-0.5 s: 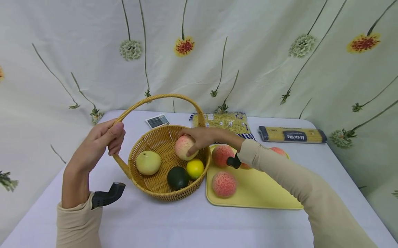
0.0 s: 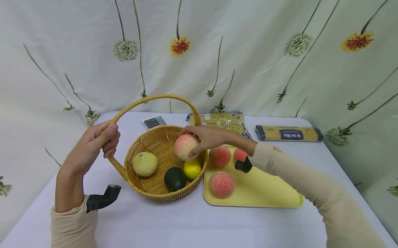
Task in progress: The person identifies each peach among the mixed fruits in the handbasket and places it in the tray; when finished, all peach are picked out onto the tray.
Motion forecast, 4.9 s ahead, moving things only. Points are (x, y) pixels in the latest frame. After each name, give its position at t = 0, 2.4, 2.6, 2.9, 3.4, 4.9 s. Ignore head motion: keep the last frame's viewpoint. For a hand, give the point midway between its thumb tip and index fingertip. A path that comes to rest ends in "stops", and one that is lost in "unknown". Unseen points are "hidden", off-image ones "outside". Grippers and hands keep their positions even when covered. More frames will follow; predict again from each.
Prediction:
pale pink peach: (186, 147) (183, 173) (183, 172) (182, 170) (185, 166) (211, 158)
right hand: (177, 145) (170, 171) (171, 171) (171, 167) (174, 164) (203, 157)

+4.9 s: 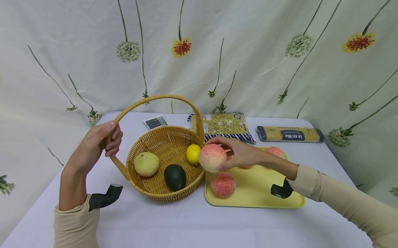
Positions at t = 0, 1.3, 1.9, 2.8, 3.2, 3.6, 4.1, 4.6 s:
pale pink peach: (213, 158) (245, 169) (250, 178) (252, 181) (252, 182) (252, 181) (254, 183) hidden
right hand: (204, 157) (237, 166) (242, 175) (244, 180) stops

